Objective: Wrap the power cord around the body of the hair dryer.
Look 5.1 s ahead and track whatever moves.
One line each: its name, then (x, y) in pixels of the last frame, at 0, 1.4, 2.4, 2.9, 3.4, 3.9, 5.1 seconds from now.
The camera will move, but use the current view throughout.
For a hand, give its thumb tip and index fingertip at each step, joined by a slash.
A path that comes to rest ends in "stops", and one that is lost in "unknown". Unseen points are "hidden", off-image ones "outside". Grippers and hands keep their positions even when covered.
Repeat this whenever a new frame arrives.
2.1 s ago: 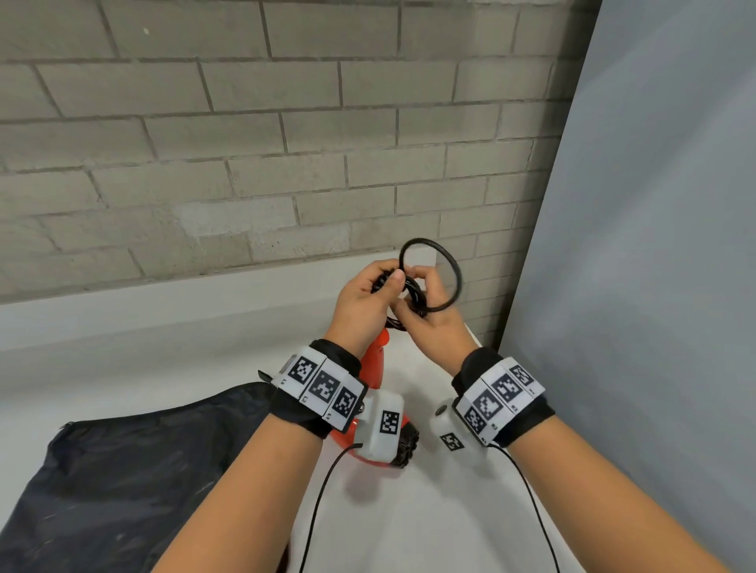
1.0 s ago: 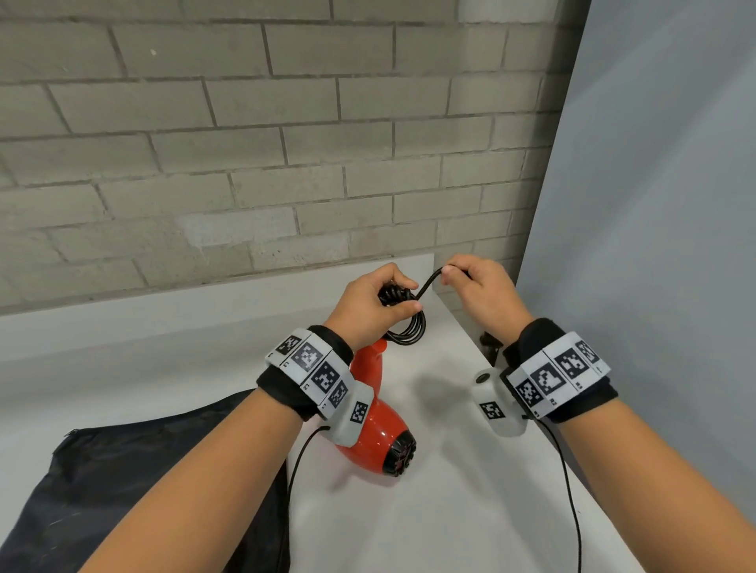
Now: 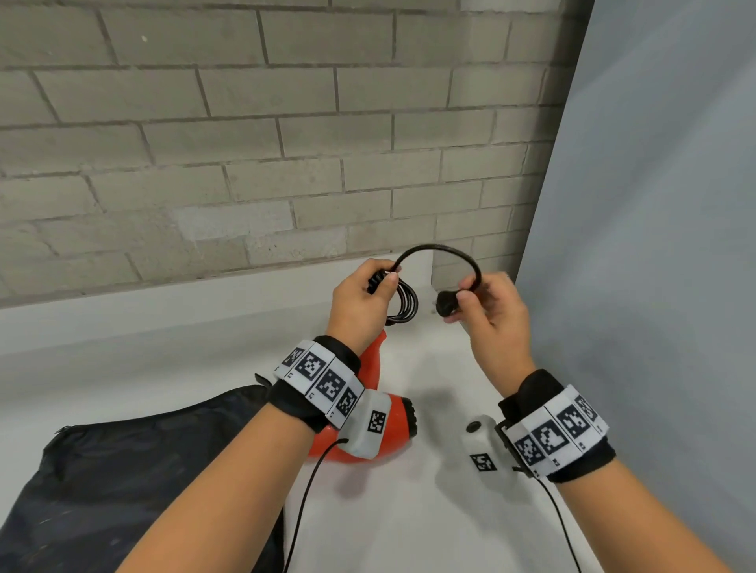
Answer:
red hair dryer: (364, 416) (371, 419) (373, 423) (372, 421) (378, 425) stops
black power cord: (402, 295) (404, 309) (411, 316) (400, 295) (407, 300) (405, 300) (403, 324)
left hand: (390, 270)/(398, 264) (407, 276)/(413, 277) (425, 305)/(429, 292) (397, 280)/(403, 263) (394, 275)/(414, 266) (400, 281)/(418, 269) (414, 296)/(420, 295)
right hand: (459, 291)/(458, 287) (427, 319)/(408, 322) (423, 275)/(422, 286) (450, 322)/(446, 327) (427, 292)/(430, 294) (412, 300)/(423, 312) (447, 302)/(440, 318)

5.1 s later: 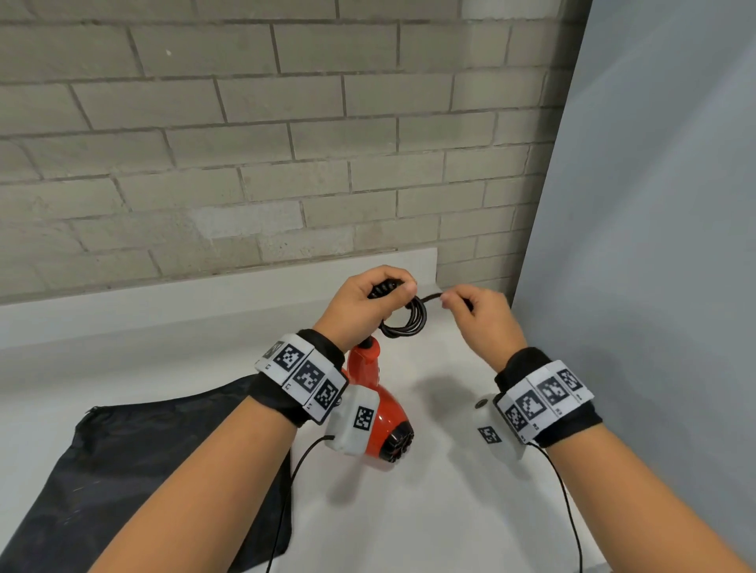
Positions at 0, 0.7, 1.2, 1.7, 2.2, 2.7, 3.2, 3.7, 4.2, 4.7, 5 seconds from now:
red hair dryer: (377, 406) (376, 408) (385, 414) (387, 395) (380, 383) (375, 392) (375, 416) (397, 441) (406, 385) (399, 387) (418, 354)
black power cord: (402, 312) (391, 289) (411, 284) (418, 290) (405, 292) (395, 303) (388, 307) (380, 304) (426, 320) (412, 342) (381, 382)
left hand: (411, 285)/(415, 284) (392, 269)/(395, 261) (403, 264)/(413, 257) (404, 272)/(419, 267) (416, 273)/(411, 271) (396, 285)/(385, 289) (391, 284)/(390, 306) (383, 282)/(384, 290) (417, 306)/(420, 312) (407, 352)/(400, 345) (369, 390)/(370, 384)
right hand: (443, 292)/(437, 308) (443, 302)/(432, 307) (425, 278)/(429, 261) (413, 285)/(423, 281) (394, 295)/(418, 277) (411, 298)/(399, 294) (425, 314)/(423, 274) (385, 388)/(389, 356) (417, 342)/(435, 320) (407, 373)/(419, 341) (403, 390)/(393, 368)

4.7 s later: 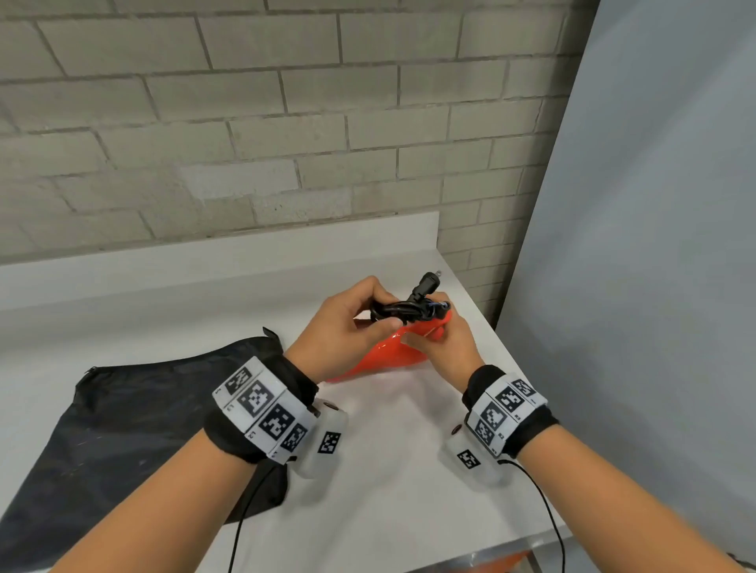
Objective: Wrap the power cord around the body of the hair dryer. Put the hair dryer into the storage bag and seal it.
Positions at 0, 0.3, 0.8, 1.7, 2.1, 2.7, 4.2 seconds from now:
red hair dryer: (387, 352) (410, 318) (402, 332) (338, 325) stops
black power cord: (406, 307) (375, 348) (341, 420) stops
black storage bag: (148, 437) (148, 437) (148, 437) (148, 437) (141, 417) (162, 384) (233, 301)
left hand: (400, 317)/(393, 310) (361, 354)/(363, 349) (336, 391)/(332, 393) (249, 369)/(243, 323) (265, 331)/(271, 328) (268, 336)/(284, 324) (248, 326)/(280, 300)
right hand: (402, 338)/(414, 306) (398, 356)/(388, 333) (383, 409)/(369, 386) (317, 388)/(312, 363) (273, 346)/(269, 337) (323, 320)/(274, 332) (372, 281)/(375, 267)

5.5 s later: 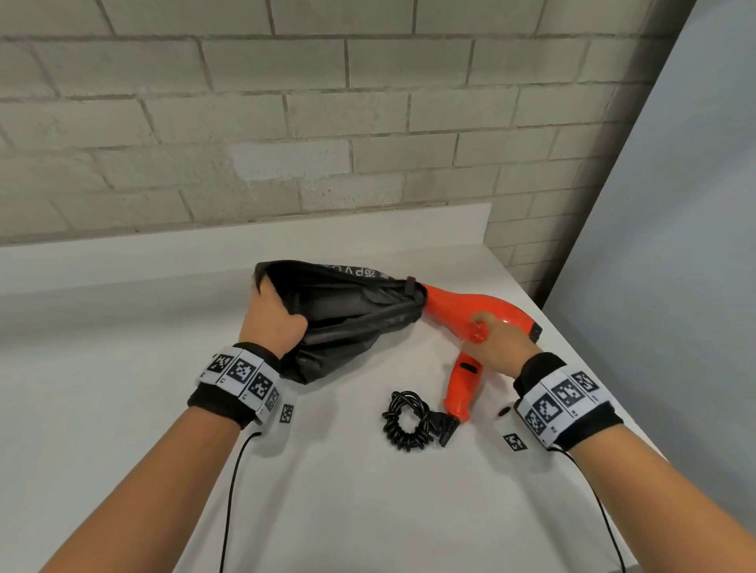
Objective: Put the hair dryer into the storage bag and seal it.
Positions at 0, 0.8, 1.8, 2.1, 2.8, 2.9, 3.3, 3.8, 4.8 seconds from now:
red hair dryer: (478, 319) (523, 231) (419, 268) (405, 276) (412, 301) (407, 306) (373, 300) (349, 269) hidden
black power cord: (410, 422) (431, 359) hidden hidden hidden hidden hidden hidden hidden
black storage bag: (340, 317) (349, 336) (373, 341) (383, 338) (403, 358) (402, 360) (403, 328) (401, 322) (375, 333)
left hand: (294, 316)/(267, 269) (313, 344)/(307, 284) (312, 297)/(328, 251) (311, 274)/(336, 240) (426, 338)/(436, 261) (416, 332)/(422, 269) (369, 299)/(360, 248) (356, 303)/(357, 247) (358, 275)/(361, 245)
right hand: (461, 341)/(467, 320) (466, 279)/(482, 256) (428, 350)/(417, 339) (436, 349)/(414, 343) (438, 355)/(405, 345) (436, 362)/(396, 348) (466, 311)/(471, 309) (490, 271)/(488, 275) (358, 271)/(341, 247)

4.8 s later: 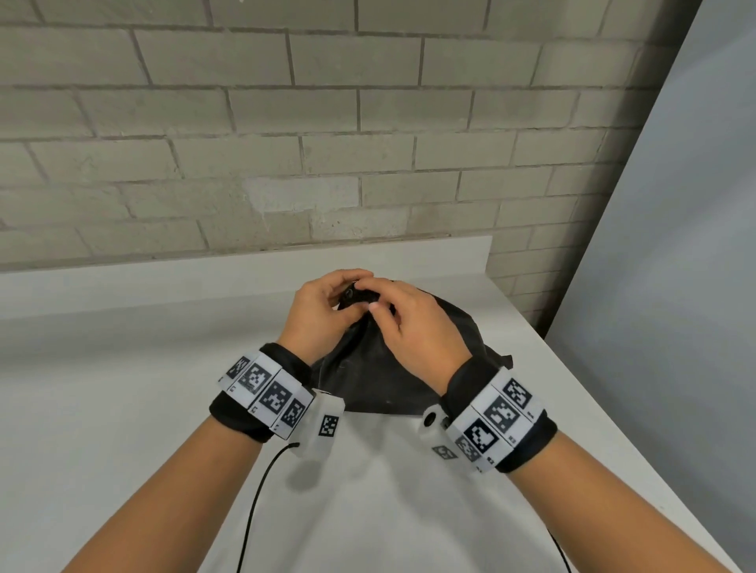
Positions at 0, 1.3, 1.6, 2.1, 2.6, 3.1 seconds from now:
black storage bag: (384, 360) (391, 359) (399, 359) (407, 360) (417, 349) (420, 340)
left hand: (367, 304)/(372, 276) (325, 303)/(319, 304) (314, 312)/(342, 309) (327, 318)/(339, 290) (324, 313)/(337, 295) (333, 303)/(348, 303)
right hand: (369, 301)/(352, 278) (463, 284)/(466, 294) (532, 316)/(534, 324) (494, 321)/(506, 304) (516, 279)/(504, 293) (490, 286)/(475, 288)

